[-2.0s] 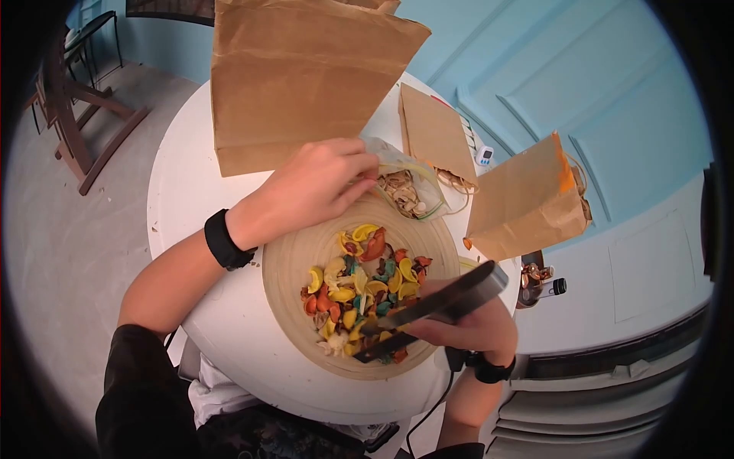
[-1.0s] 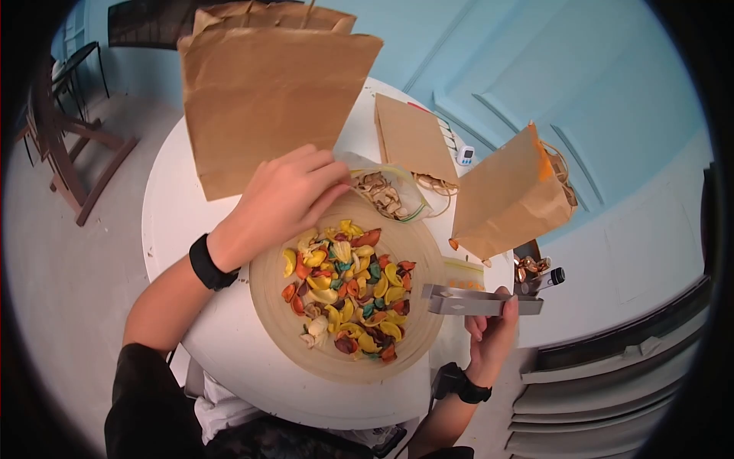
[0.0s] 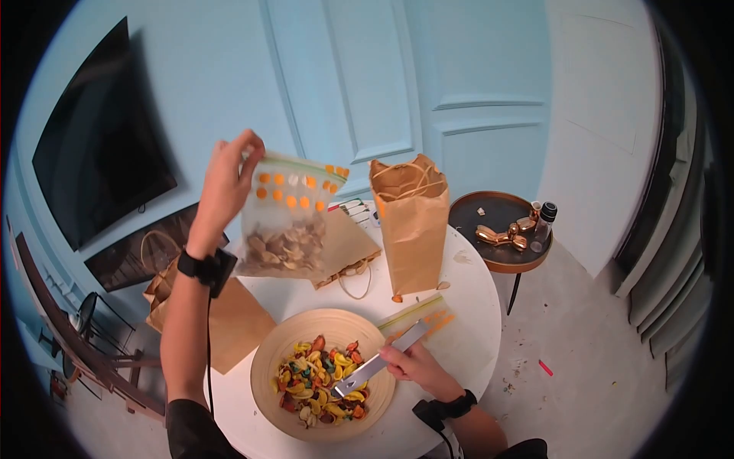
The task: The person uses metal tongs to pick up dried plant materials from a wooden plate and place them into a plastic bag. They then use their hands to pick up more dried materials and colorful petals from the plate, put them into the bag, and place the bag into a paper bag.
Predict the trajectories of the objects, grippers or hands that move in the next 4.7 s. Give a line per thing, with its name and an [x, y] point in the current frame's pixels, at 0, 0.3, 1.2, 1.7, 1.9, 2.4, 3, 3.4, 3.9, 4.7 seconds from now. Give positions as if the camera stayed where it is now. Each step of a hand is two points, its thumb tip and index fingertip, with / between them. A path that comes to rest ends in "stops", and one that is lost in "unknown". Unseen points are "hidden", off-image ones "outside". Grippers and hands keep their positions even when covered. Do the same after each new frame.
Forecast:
metal tongs: [378, 360] [381, 360] [379, 367] [379, 404] [388, 413] [396, 428] [382, 439] [371, 445] [380, 420] [317, 328]
zip bag of brown dried plant pieces: [288, 220] [337, 125] hidden hidden hidden hidden hidden hidden hidden hidden
clear zip bag with orange dots: [431, 335] [431, 335] [431, 335] [431, 335] [430, 340] [437, 348] [435, 319] [362, 299] [274, 319] [284, 328]
left hand: [259, 154]/[257, 151] [300, 45]/[297, 50] [400, 165]/[384, 167] [406, 312]/[396, 301] [404, 326]/[397, 309] [403, 320]/[400, 309] [409, 295]/[399, 293] [321, 275]/[329, 271] [266, 339]/[264, 315] [275, 359]/[273, 340]
right hand: [379, 350]/[384, 356] [376, 352]/[385, 364] [372, 364]/[366, 352] [368, 402]/[359, 395] [378, 416]/[361, 395] [386, 430]/[381, 419] [379, 444]/[388, 433] [369, 440]/[383, 432] [374, 418]/[387, 414] [304, 340]/[326, 335]

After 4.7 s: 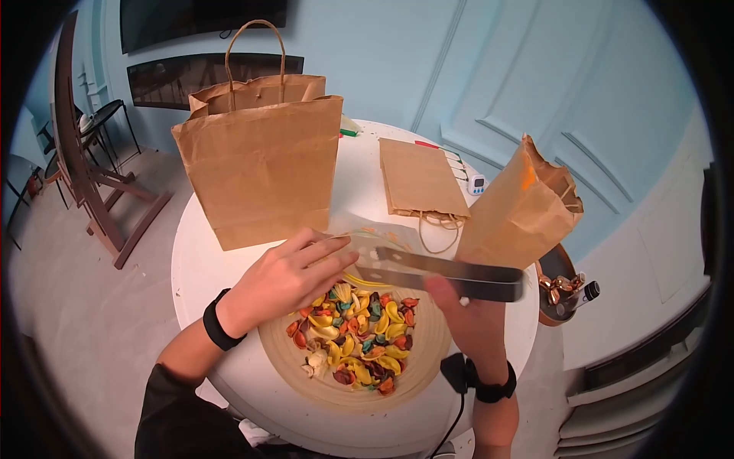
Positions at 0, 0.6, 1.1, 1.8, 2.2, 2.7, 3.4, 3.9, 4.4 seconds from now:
metal tongs: [442, 274] [426, 243] [417, 259] [389, 259] [384, 259] [382, 259] [382, 258] [499, 270] [473, 333]
clear zip bag with orange dots: [376, 247] [370, 244] [365, 240] [369, 240] [366, 236] [367, 234] [367, 234] [375, 233] [370, 237]
left hand: [332, 278]/[353, 254] [321, 273]/[335, 261] [326, 272]/[331, 259] [331, 281]/[337, 267] [333, 289]/[339, 272] [338, 295]/[337, 276] [331, 292]/[335, 280] [332, 280]/[342, 260] [329, 289]/[340, 267]
right hand: [417, 282]/[441, 288] [405, 262]/[428, 232] [388, 280]/[416, 263] [367, 281]/[389, 276] [363, 280]/[387, 278] [361, 281]/[389, 280] [360, 279]/[389, 280] [470, 272]/[482, 261] [466, 354]/[483, 336]

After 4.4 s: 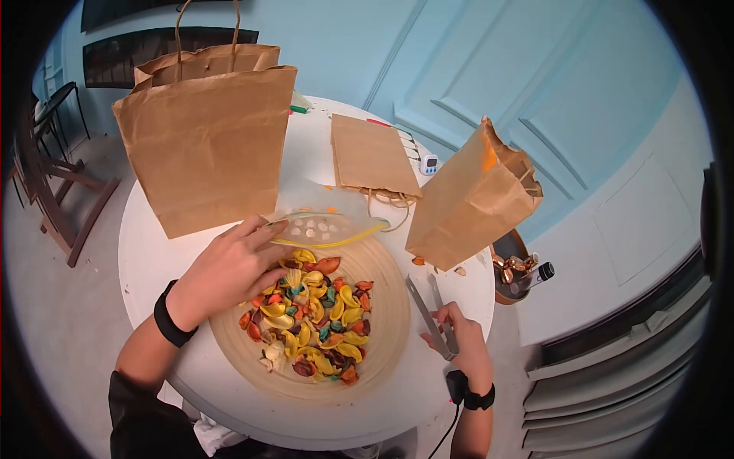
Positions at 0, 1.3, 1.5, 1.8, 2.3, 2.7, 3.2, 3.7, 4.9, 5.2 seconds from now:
metal tongs: [432, 316] [427, 294] stops
clear zip bag with orange dots: [321, 218] [373, 219] [362, 220] [356, 222] [367, 221] [372, 216] [362, 215] [360, 217] [353, 216] [353, 216]
left hand: [280, 276]/[290, 252] [329, 291]/[356, 283] [318, 282]/[352, 270] [323, 280]/[337, 279] [340, 254]/[365, 247] [340, 234]/[361, 228] [312, 282]/[336, 266] [318, 289]/[340, 282] [305, 272]/[323, 265] [311, 277]/[325, 272]
right hand: [426, 336]/[442, 318] [394, 259]/[397, 225] [384, 271]/[386, 235] [376, 279]/[379, 243] [380, 276]/[381, 238] [389, 268]/[394, 226] [383, 269]/[386, 228] [383, 272]/[382, 232] stops

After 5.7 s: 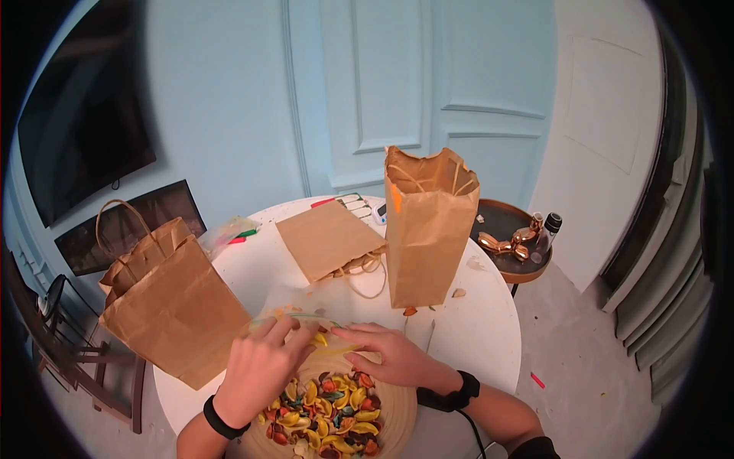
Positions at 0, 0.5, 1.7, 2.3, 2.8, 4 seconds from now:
clear zip bag with orange dots: [305, 320] [308, 325] [307, 329] [308, 327] [308, 324] [329, 307]
left hand: [309, 353]/[311, 334] [313, 390]/[330, 374] [315, 393]/[331, 380] [318, 398]/[331, 380] [300, 356]/[301, 349] [321, 391]/[327, 381]
right hand: [349, 359]/[331, 326] [353, 357]/[334, 327] [351, 356]/[331, 326] [351, 355]/[330, 326] [354, 353]/[335, 329] [369, 327]/[363, 283]

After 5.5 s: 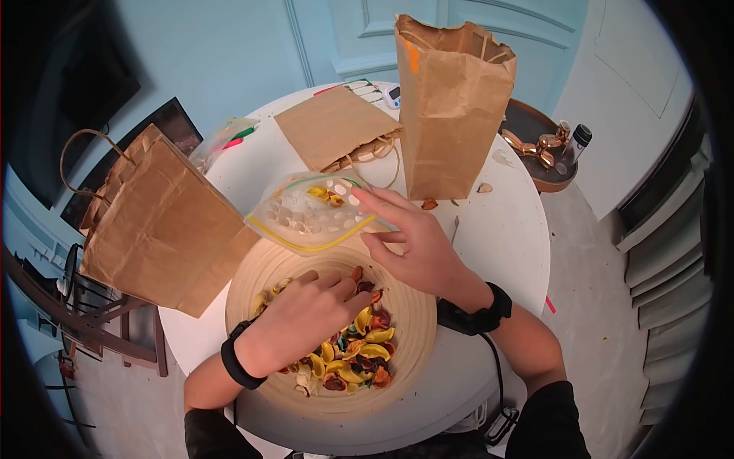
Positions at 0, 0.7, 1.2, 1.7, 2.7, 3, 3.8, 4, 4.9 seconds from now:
clear zip bag with orange dots: [310, 209] [310, 218] [290, 235] stops
left hand: [339, 311]/[360, 295] [267, 259]/[276, 234] [251, 279]/[250, 245] [263, 283]/[250, 241] [262, 281]/[254, 248] [267, 286]/[261, 248] [271, 285]/[263, 250] [271, 286]/[263, 251] [274, 291]/[265, 251]
right hand: [370, 238]/[351, 187] [362, 248]/[345, 196] [365, 340]/[353, 316] [329, 317]/[327, 310] [326, 327]/[320, 311] [326, 326]/[328, 311] [300, 257]/[307, 252] [305, 269]/[308, 261] [313, 277]/[314, 259]

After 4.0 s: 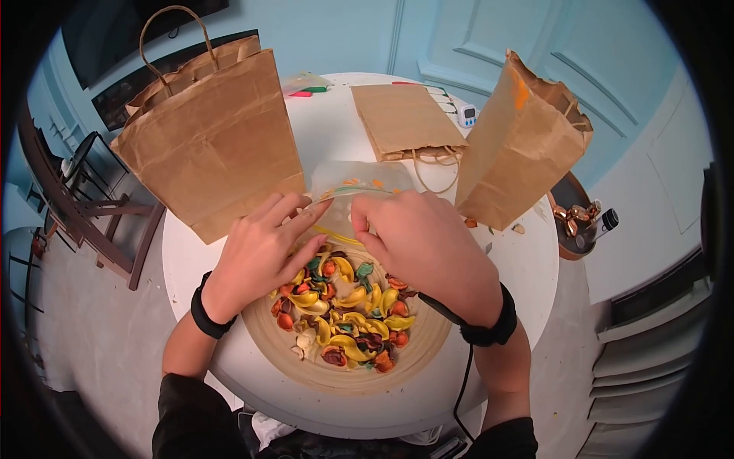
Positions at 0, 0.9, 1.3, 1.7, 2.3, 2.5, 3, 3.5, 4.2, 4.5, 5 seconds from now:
clear zip bag with orange dots: [356, 197] [358, 199] [369, 202] [368, 202] [370, 197] [371, 203] [371, 203] [364, 201] [370, 199] [372, 200] [360, 201]
left hand: [320, 239]/[326, 203] [320, 245]/[329, 204] [316, 248]/[331, 203] [316, 247]/[331, 205] [317, 248]/[331, 206] [317, 249]/[331, 207] [316, 250]/[331, 209] [319, 248]/[334, 213] [312, 237]/[322, 220] [313, 238]/[323, 220] [317, 245]/[328, 226]
right hand: [364, 236]/[370, 229] [367, 246]/[376, 228] [351, 284]/[355, 279] [354, 285]/[364, 282] [373, 274]/[363, 262] [370, 288]/[364, 274] [363, 296]/[363, 287] [370, 244]/[376, 228] [387, 268]/[386, 263] [381, 283]/[373, 270] [379, 227]/[376, 208]

